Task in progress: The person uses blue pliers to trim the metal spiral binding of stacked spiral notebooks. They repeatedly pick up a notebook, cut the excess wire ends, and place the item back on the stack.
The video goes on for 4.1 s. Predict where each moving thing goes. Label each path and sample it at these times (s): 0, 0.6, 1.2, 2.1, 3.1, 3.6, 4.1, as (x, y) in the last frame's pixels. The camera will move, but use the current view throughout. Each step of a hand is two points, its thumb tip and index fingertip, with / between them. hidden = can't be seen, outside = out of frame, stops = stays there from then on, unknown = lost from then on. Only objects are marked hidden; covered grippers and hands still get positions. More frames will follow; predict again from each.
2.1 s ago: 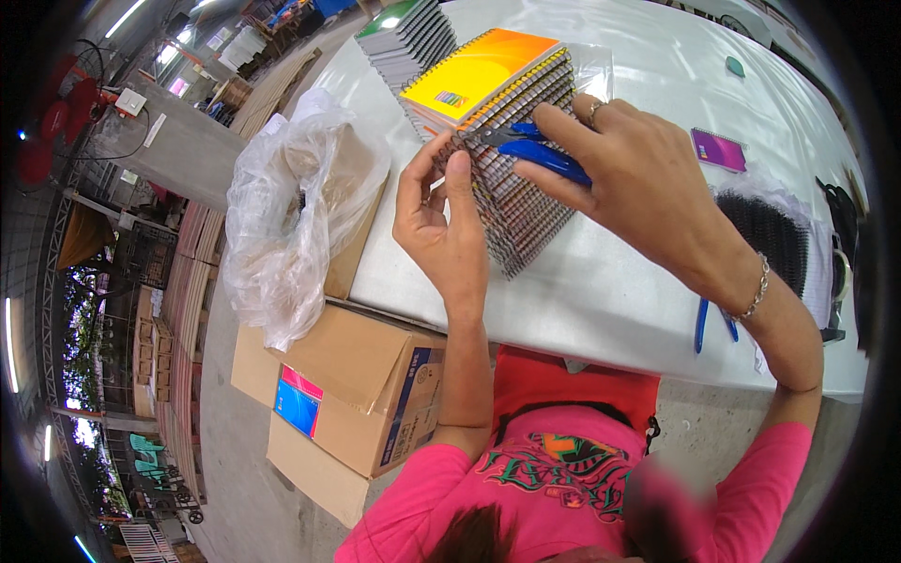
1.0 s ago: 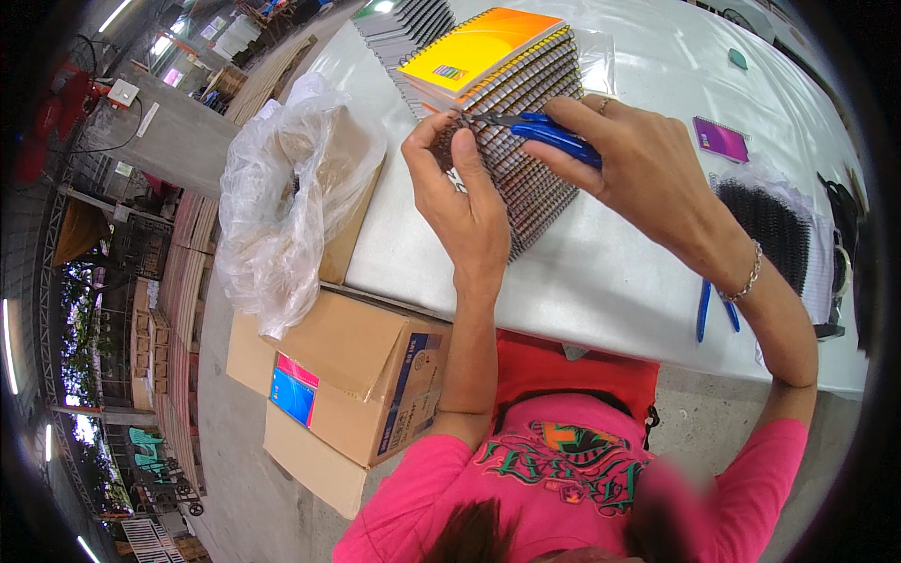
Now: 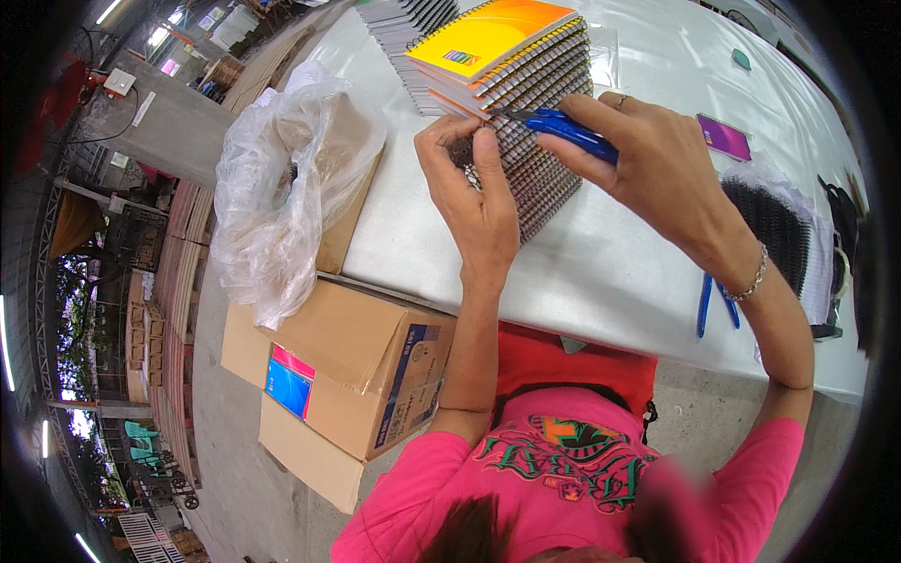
blue-handled cutting pliers: (558, 125) (556, 132) (572, 143) (560, 154) (560, 161) (565, 166) (557, 167)
bunch of black spiral wire offcuts: (463, 155) (462, 160) (460, 162) (472, 171) (469, 178) (467, 178) (461, 184)
left hand: (485, 134)/(470, 126) (479, 141)/(468, 129) (473, 141)/(462, 124) (491, 159)/(475, 139) (490, 166)/(472, 151) (487, 165)/(473, 153) (467, 167)/(460, 148)
right hand: (550, 149)/(576, 119) (555, 157)/(571, 108) (568, 169)/(580, 114) (551, 177)/(569, 128) (552, 187)/(569, 133) (557, 190)/(575, 146) (551, 192)/(568, 142)

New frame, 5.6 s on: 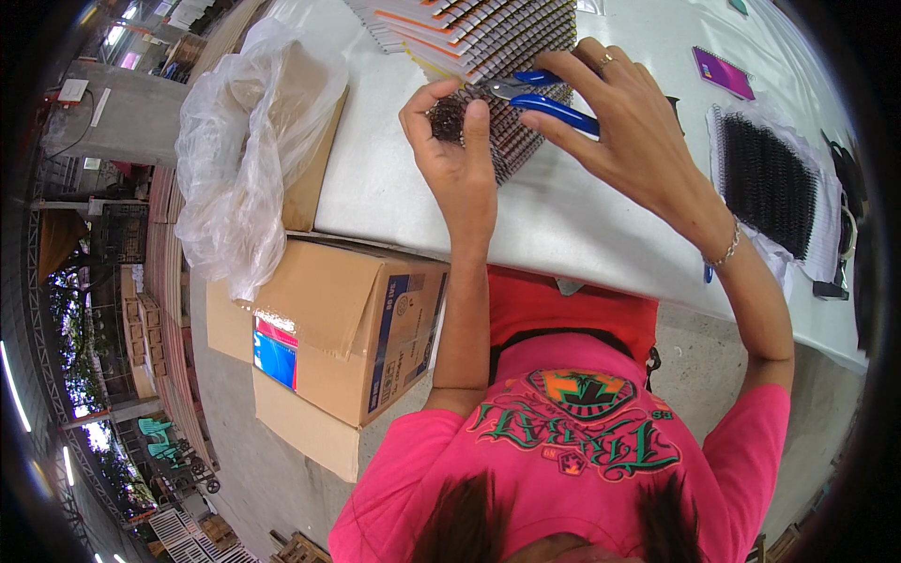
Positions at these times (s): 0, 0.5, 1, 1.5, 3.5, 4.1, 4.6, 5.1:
blue-handled cutting pliers: (539, 94) (558, 101) (545, 109) (546, 111) (548, 126) (542, 130) (550, 133) (548, 137)
bunch of black spiral wire offcuts: (448, 118) (435, 120) (449, 123) (448, 128) (454, 142) (455, 142) stops
left hand: (475, 103)/(447, 82) (448, 103)/(434, 84) (474, 109)/(454, 89) (482, 118)/(453, 98) (489, 132)/(466, 116) (485, 132)/(465, 117) (490, 139)/(462, 120) (494, 138)/(471, 126)
right hand: (530, 121)/(547, 67) (546, 126)/(565, 76) (532, 131)/(552, 97) (537, 136)/(550, 85) (542, 149)/(559, 106) (535, 150)/(544, 107) (545, 155)/(561, 114) (542, 153)/(567, 133)

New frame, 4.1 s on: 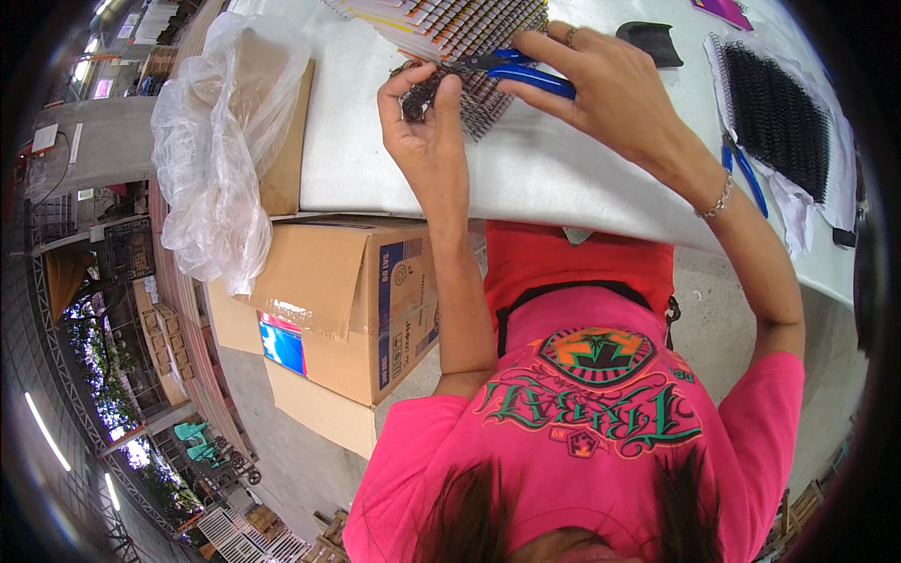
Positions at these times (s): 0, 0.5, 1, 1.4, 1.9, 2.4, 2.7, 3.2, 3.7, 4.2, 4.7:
blue-handled cutting pliers: (517, 68) (525, 69) (525, 74) (539, 74) (524, 75) (538, 79) (528, 80) (526, 87) (531, 89) (541, 92) (524, 99)
bunch of black spiral wire offcuts: (420, 96) (421, 98) (427, 98) (435, 96) (427, 104) (417, 106) (430, 108) (431, 110) (438, 113) (425, 119) (440, 122)
left hand: (450, 78)/(427, 67) (458, 86)/(424, 71) (463, 84)/(436, 76) (416, 88)/(407, 77) (468, 93)/(435, 78) (439, 96)/(415, 80) (463, 96)/(431, 78) (465, 98)/(438, 82) (476, 101)/(441, 79) (453, 100)/(434, 89) (478, 112)/(450, 95)
right hand: (512, 90)/(515, 42) (523, 94)/(535, 48) (521, 93)/(547, 68) (535, 101)/(546, 56) (524, 103)/(531, 54) (531, 104)/(540, 62) (525, 107)/(531, 55) (520, 113)/(536, 84) (526, 116)/(537, 71) (534, 117)/(543, 69) (518, 120)/(526, 76)

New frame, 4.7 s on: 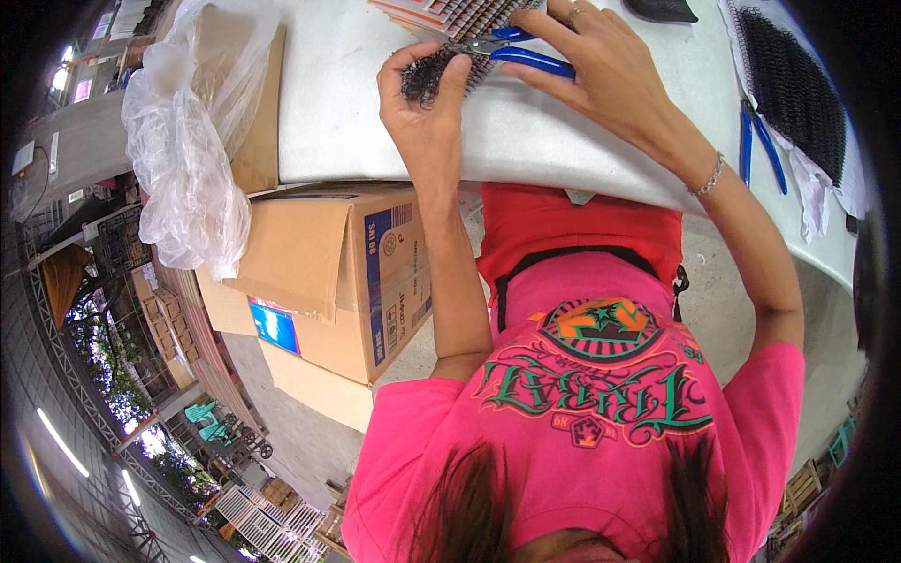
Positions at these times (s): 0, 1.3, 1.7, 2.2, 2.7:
blue-handled cutting pliers: (518, 48) (524, 50) (537, 53) (533, 50) (523, 51)
right hand: (512, 71)/(519, 23) (519, 73)/(529, 33) (536, 79)/(545, 32) (530, 78)/(539, 29) (523, 78)/(532, 32)

